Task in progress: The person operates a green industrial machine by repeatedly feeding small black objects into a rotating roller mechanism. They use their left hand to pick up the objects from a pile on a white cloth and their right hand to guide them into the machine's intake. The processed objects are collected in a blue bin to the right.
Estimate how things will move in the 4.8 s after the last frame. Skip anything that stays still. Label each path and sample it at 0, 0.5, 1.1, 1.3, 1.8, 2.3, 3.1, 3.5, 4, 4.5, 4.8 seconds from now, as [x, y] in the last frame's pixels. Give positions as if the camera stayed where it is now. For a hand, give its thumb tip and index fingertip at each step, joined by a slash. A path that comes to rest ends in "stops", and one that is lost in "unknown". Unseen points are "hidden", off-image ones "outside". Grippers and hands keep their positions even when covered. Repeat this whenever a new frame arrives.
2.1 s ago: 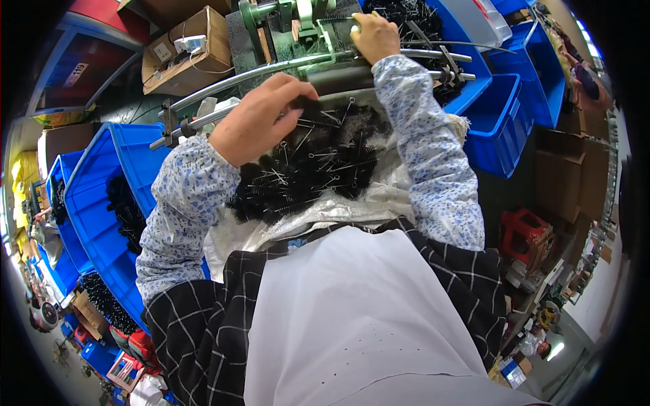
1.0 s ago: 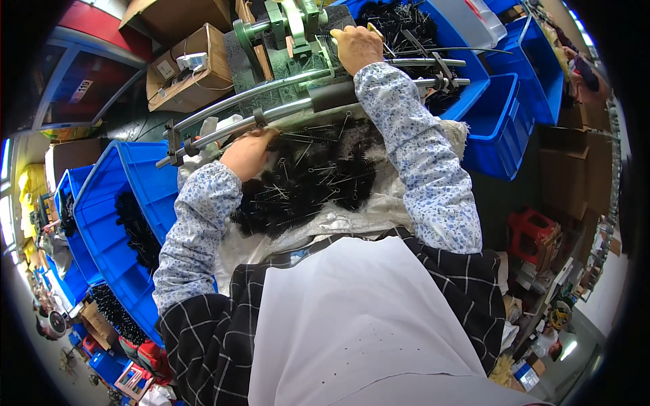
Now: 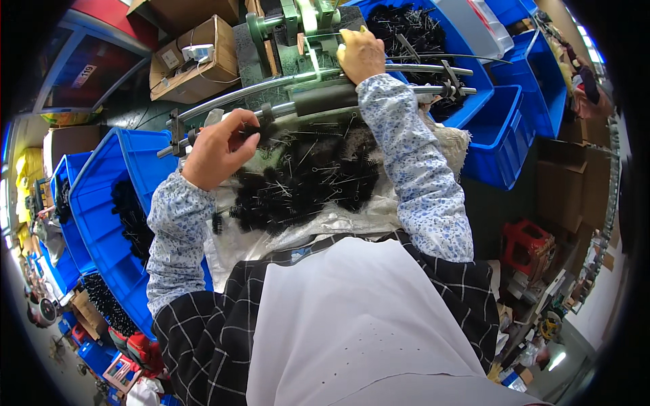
black wire brush: [325, 36] [347, 34] hidden hidden hidden hidden hidden hidden hidden hidden hidden
black wire brush: [262, 131] [253, 114] [313, 81] [339, 44] [343, 40] [344, 37] [340, 30] [325, 35] [344, 33] hidden hidden
black wire brush: hidden hidden hidden hidden hidden [252, 151] [230, 153] [221, 158] [238, 148] [282, 119] [296, 135]
sliding machine handle with black grip: [326, 99] [354, 94] [351, 94] [350, 95] [350, 95] [350, 95] [351, 94] [325, 99] [348, 95] [332, 101] [339, 98]
left hand: [254, 141]/[253, 126] [243, 122]/[241, 108] [308, 94]/[302, 77] [266, 143]/[261, 125] [245, 165]/[239, 147] [248, 165]/[247, 145] [219, 164]/[215, 148] [211, 170]/[207, 154] [224, 160]/[222, 142] [278, 135]/[269, 117] [293, 146]/[288, 135]
right hand: [339, 47]/[342, 34] [360, 39]/[363, 33] [333, 85]/[326, 70] [349, 52]/[346, 47] [358, 41]/[355, 33] [361, 40]/[356, 31] [357, 39]/[353, 25] [339, 46]/[342, 33] [358, 43]/[359, 31] [399, 37]/[396, 20] [321, 139]/[304, 125]

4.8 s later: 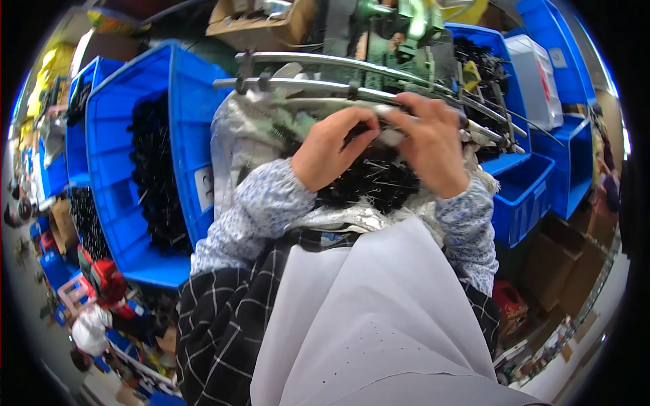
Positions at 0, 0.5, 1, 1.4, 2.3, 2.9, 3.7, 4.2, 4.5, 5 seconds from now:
black wire brush: [378, 124] [434, 54] [426, 50] [432, 49] [437, 52] hidden hidden hidden hidden hidden
black wire brush: hidden hidden [250, 178] [230, 170] [304, 115] [382, 112] [430, 51] [438, 52] [404, 39] [445, 55]
black wire brush: hidden hidden hidden hidden hidden hidden hidden [280, 117] [293, 108] [338, 112]
sliding machine handle with black grip: [428, 109] [424, 108] [419, 108] [420, 107] [425, 107] [435, 108] [413, 105] [415, 106] [372, 95] [427, 109]
left hand: [373, 132]/[372, 120] [260, 167]/[252, 144] [251, 193]/[249, 169] [238, 169]/[230, 158] [291, 121]/[291, 104] [370, 124]/[377, 108] [282, 144]/[285, 126] [276, 112]/[272, 100] [278, 96]/[276, 91] [326, 118]/[335, 98]
right hand: [396, 137]/[388, 117] [445, 64]/[441, 56] [441, 58]/[434, 49] [442, 61]/[444, 47] [453, 63]/[458, 57] [399, 117]/[400, 97] [442, 59]/[434, 47] [442, 64]/[450, 53] [415, 52]/[419, 50] [457, 61]/[458, 58]

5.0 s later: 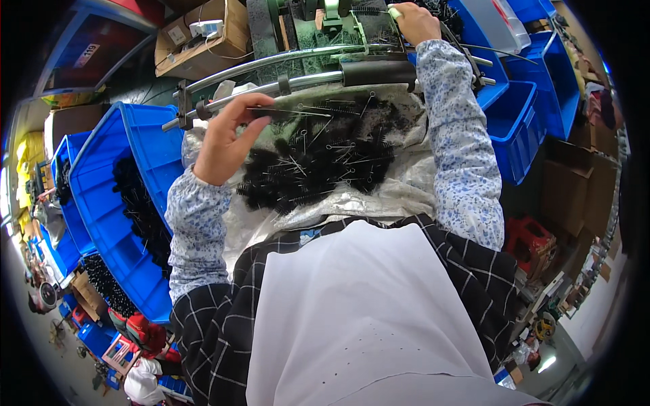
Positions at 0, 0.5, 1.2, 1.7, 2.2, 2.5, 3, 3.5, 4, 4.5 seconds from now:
black wire brush: [274, 113] [318, 96] [351, 15] [353, 12] [350, 12] [368, 13] [336, 14] [399, 7] hidden hidden
black wire brush: hidden hidden [275, 145] [267, 138] [274, 138] [260, 131] [265, 120] [284, 108] [361, 20] [358, 13]
sliding machine handle with black grip: [379, 73] [378, 72] [365, 75] [365, 74] [365, 74] [367, 74] [332, 78] [381, 72] [372, 73] [367, 74]
left hand: [265, 123]/[267, 101] [306, 107]/[303, 82] [274, 157]/[278, 139] [263, 149]/[264, 129] [265, 149]/[265, 129] [257, 146]/[256, 122] [254, 135]/[252, 111] [283, 119]/[282, 97] [272, 132]/[270, 107] [264, 166]/[268, 149]
right hand: [391, 14]/[392, 10] [329, 93]/[321, 79] [366, 16]/[356, 10] [371, 13]/[361, 6] [367, 14]/[363, 2] [378, 23]/[383, 9] [353, 22]/[355, 13] [418, 7]/[420, 9] [372, 30]/[367, 22] [373, 17]/[366, 7]

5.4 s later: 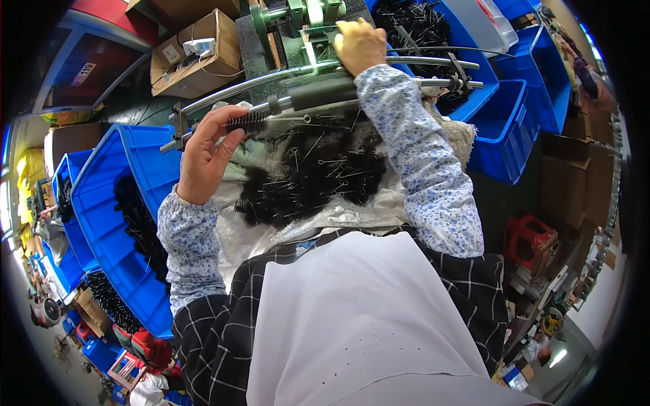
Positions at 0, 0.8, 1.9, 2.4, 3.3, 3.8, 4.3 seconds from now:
black wire brush: [254, 121] [312, 102] [354, 27] [342, 26] hidden hidden hidden
black wire brush: hidden hidden [260, 163] [262, 153] [333, 52] [344, 28] [359, 24]
black wire brush: hidden hidden hidden hidden hidden [301, 200] [289, 178]
sliding machine handle with black grip: [324, 93] [367, 85] [357, 87] [347, 88] [353, 88] [356, 87] [361, 86]
left hand: [241, 134]/[241, 111] [306, 115]/[304, 91] [252, 176]/[249, 156] [248, 166]/[248, 146] [297, 170]/[300, 145] [303, 209]/[310, 194] [284, 189]/[285, 168]
right hand: [340, 35]/[343, 29] [331, 98]/[325, 79] [365, 35]/[369, 24] [357, 34]/[360, 28] [349, 62]/[343, 51] [363, 31]/[353, 20] [370, 36]/[375, 21]

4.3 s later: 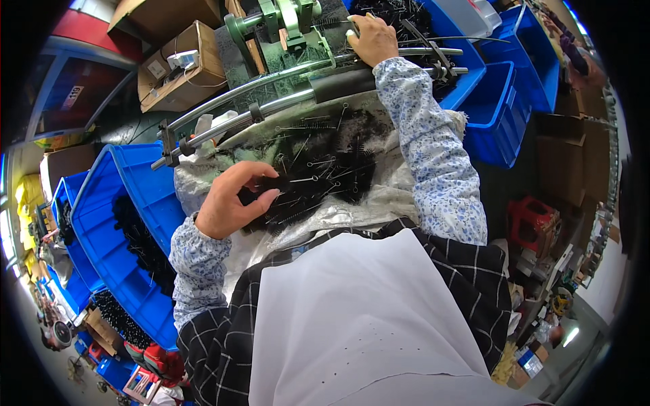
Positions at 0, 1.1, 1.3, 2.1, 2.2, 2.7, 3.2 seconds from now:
black wire brush: [276, 184] [293, 162] [304, 137] [324, 29] [323, 28] [328, 24] [310, 30]
black wire brush: hidden hidden hidden [288, 177] [280, 173] [278, 172] [271, 160]
sliding machine handle with black grip: [343, 84] [350, 82] [345, 86] [338, 85] [338, 85] [335, 86] [319, 91]
left hand: [273, 196]/[272, 174] [272, 170]/[277, 152] [288, 153]/[287, 133] [288, 179]/[290, 172] [283, 175]/[286, 167] [280, 176]/[288, 179] [262, 173]/[265, 153]
right hand: [348, 32]/[351, 17] [370, 15]/[371, 14] [374, 33]/[375, 22] [342, 30]/[333, 21] [342, 26]/[332, 18] [340, 35]/[341, 20] [327, 36]/[329, 21]

